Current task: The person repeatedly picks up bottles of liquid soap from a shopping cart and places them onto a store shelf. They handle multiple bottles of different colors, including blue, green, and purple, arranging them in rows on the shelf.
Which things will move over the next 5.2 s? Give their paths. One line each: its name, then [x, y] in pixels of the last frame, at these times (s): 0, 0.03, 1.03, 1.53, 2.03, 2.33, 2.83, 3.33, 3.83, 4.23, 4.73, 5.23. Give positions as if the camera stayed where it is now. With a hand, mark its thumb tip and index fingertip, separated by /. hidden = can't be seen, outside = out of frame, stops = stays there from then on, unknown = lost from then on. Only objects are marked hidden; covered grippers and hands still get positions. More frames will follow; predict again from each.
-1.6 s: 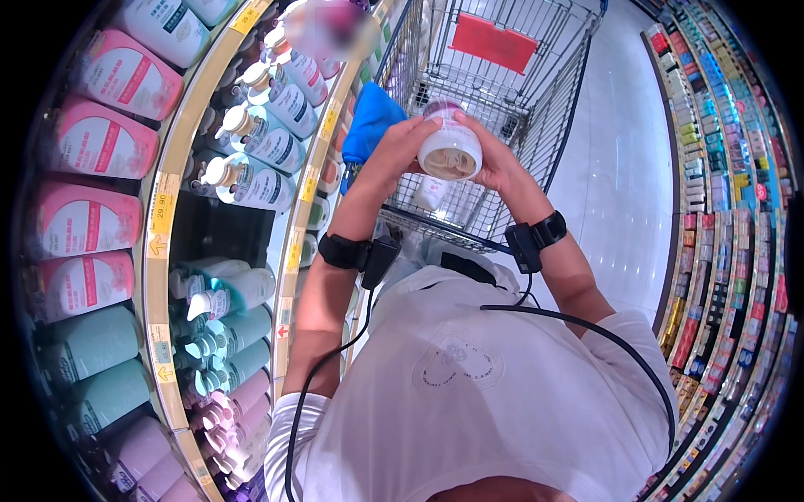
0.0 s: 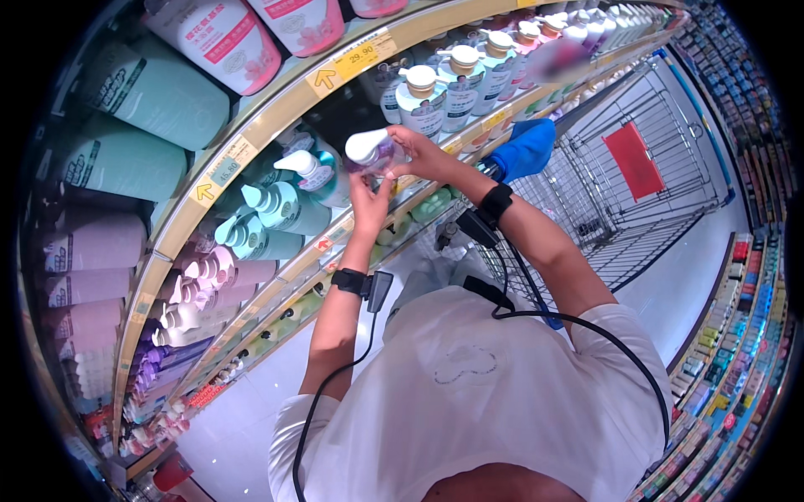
purple and white pump bottle: [376, 154] [371, 150] [353, 135] [348, 133] [350, 127] stops
purple and white pump bottle: [532, 223] [532, 223] [532, 223] [532, 223] [532, 223] [534, 222] [516, 236] [588, 197] [577, 202] [572, 200] [571, 199] [516, 164]
left hand: [394, 175]/[370, 160] [390, 173]/[362, 158] [395, 171]/[349, 164] [389, 178]/[349, 169] [517, 189]/[522, 161] [540, 220]/[533, 216] [511, 245]/[505, 240] [577, 200]/[569, 193] [579, 173]/[563, 182] [575, 170]/[562, 179] [578, 171]/[557, 180] [483, 204]/[481, 168]
right hand: [391, 178]/[379, 139] [386, 176]/[374, 137] [356, 160]/[358, 126] [356, 165]/[369, 120] [526, 162]/[509, 148] [538, 232]/[536, 232] [518, 239]/[512, 242] [589, 204]/[588, 213] [600, 188]/[572, 211] [598, 185]/[568, 204] [597, 185]/[568, 201] [503, 203]/[512, 163]

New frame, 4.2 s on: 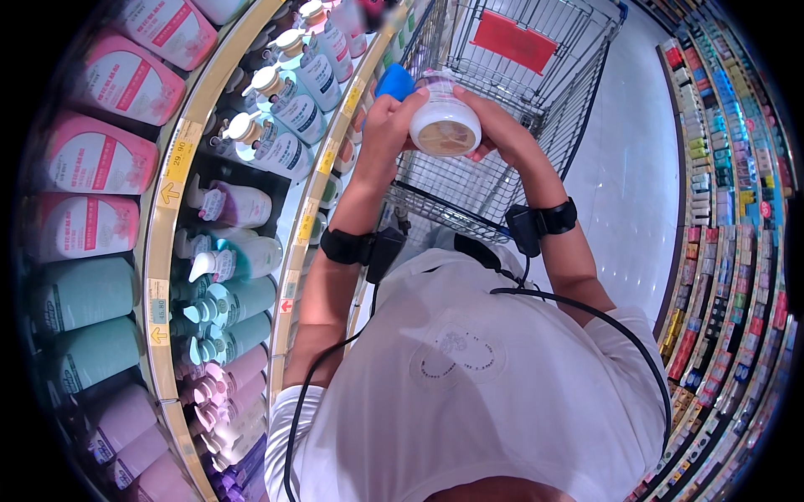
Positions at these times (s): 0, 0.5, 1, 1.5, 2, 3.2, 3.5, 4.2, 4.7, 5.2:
purple and white pump bottle: [443, 119] [439, 120] [372, 128] [263, 203] [269, 203] [254, 212] stops
wire shopping cart with red flap: [495, 113] [495, 113] [495, 113] [495, 113] [495, 113] [495, 113] [495, 113] [493, 88] [506, 50] [505, 39]
left hand: [419, 92]/[418, 108] [417, 91]/[408, 114] [367, 185]/[339, 158] [311, 225]/[274, 234] [312, 238]/[283, 236] [302, 255]/[280, 270] [309, 262]/[283, 271] [399, 166]/[380, 151] [415, 116]/[398, 107] [435, 89]/[417, 81]
right hand: [459, 86]/[450, 124] [455, 87]/[446, 122] [384, 171]/[369, 130] [280, 222]/[250, 194] [284, 220]/[264, 193] [238, 272]/[223, 244] [251, 271]/[220, 235] [404, 174]/[373, 150] [420, 120]/[393, 99] [439, 95]/[413, 75]

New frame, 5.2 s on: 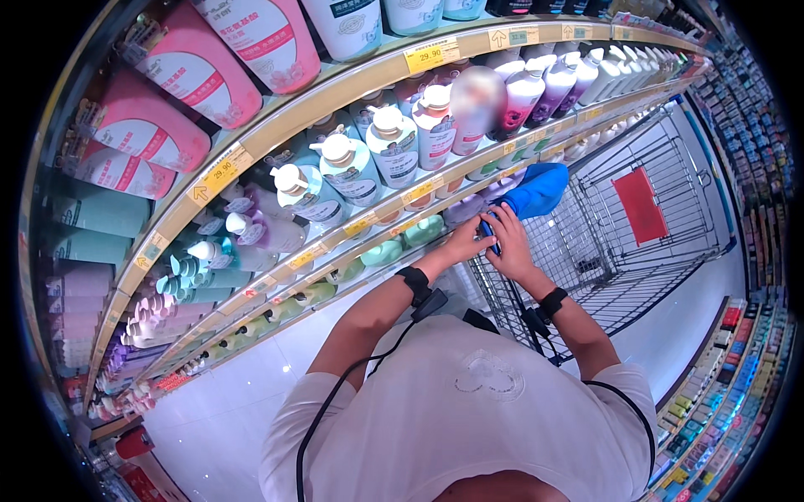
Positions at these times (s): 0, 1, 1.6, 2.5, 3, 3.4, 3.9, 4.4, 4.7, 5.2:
light blue pump bottle with gold collar: [394, 148] [393, 149] [403, 197] [590, 240] [524, 293] [523, 303] [547, 290] hidden hidden hidden
light blue pump bottle with gold collar: [352, 172] [352, 172] [352, 172] [352, 172] [352, 172] [352, 172] [352, 172] [353, 170] [357, 171] [539, 201]
left hand: [495, 239]/[492, 214] [416, 209]/[386, 177] [418, 225]/[413, 203] [576, 263]/[578, 245] [508, 300]/[509, 298] [522, 307]/[513, 305] [502, 219]/[511, 205] [343, 232]/[323, 224] [373, 229]/[351, 204] [491, 233]/[493, 183]
right hand: [492, 248]/[486, 216] [404, 166]/[415, 99] [403, 209]/[402, 165] [579, 239]/[577, 238] [517, 295]/[519, 291] [507, 315]/[511, 307] [549, 229]/[557, 219] [367, 206]/[373, 155] [359, 199]/[370, 154] [508, 232]/[525, 182]

